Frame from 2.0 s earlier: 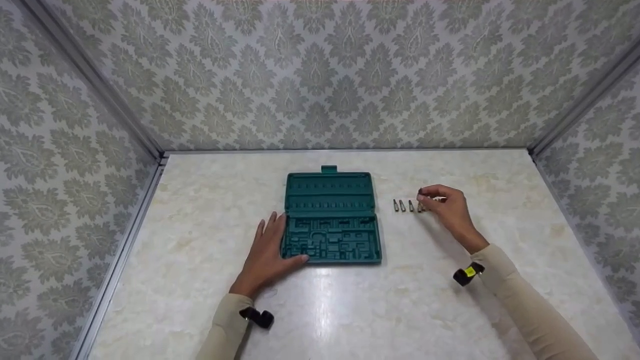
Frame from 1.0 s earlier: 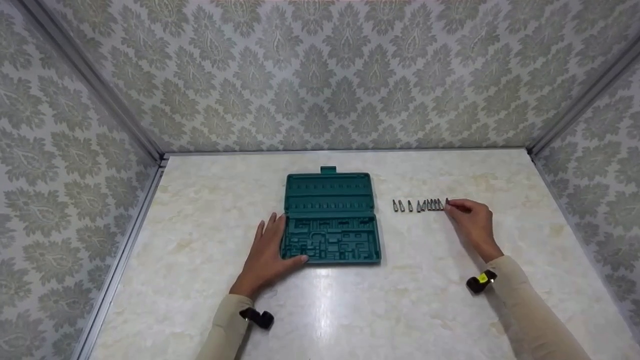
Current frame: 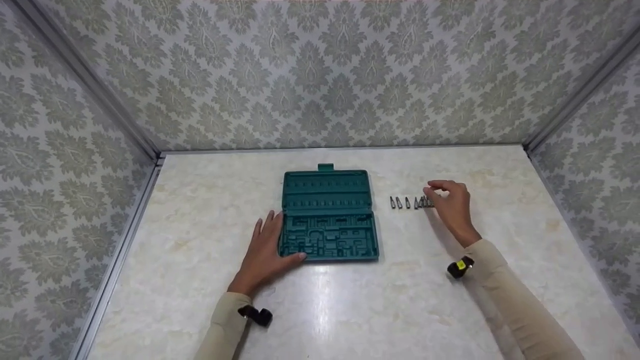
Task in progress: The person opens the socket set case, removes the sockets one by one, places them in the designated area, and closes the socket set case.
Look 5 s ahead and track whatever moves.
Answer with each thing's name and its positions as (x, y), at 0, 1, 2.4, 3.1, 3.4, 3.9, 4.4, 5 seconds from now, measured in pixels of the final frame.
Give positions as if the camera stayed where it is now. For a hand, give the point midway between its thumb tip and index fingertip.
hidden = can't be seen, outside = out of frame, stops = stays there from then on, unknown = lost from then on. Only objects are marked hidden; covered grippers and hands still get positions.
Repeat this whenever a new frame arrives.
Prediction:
green plastic socket set case: (328, 217) (328, 217) (328, 214) (328, 213) (328, 214) (328, 217) (327, 222) (327, 231)
right hand: (420, 184) (363, 175) (359, 165) (363, 162) (364, 166) (368, 171) (369, 181) (371, 205)

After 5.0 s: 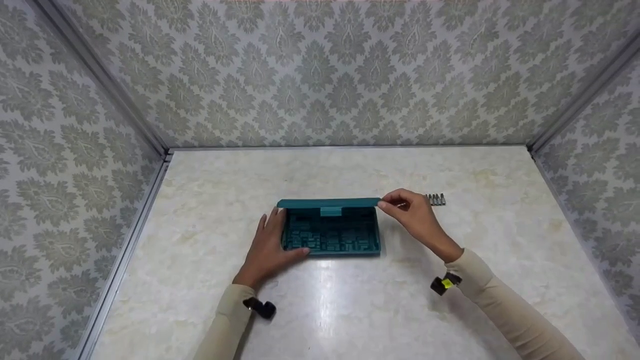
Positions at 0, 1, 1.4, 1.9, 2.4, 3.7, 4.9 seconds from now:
right hand: (373, 202) (373, 220) (373, 224) (372, 226) (371, 228) (369, 240) (326, 243)

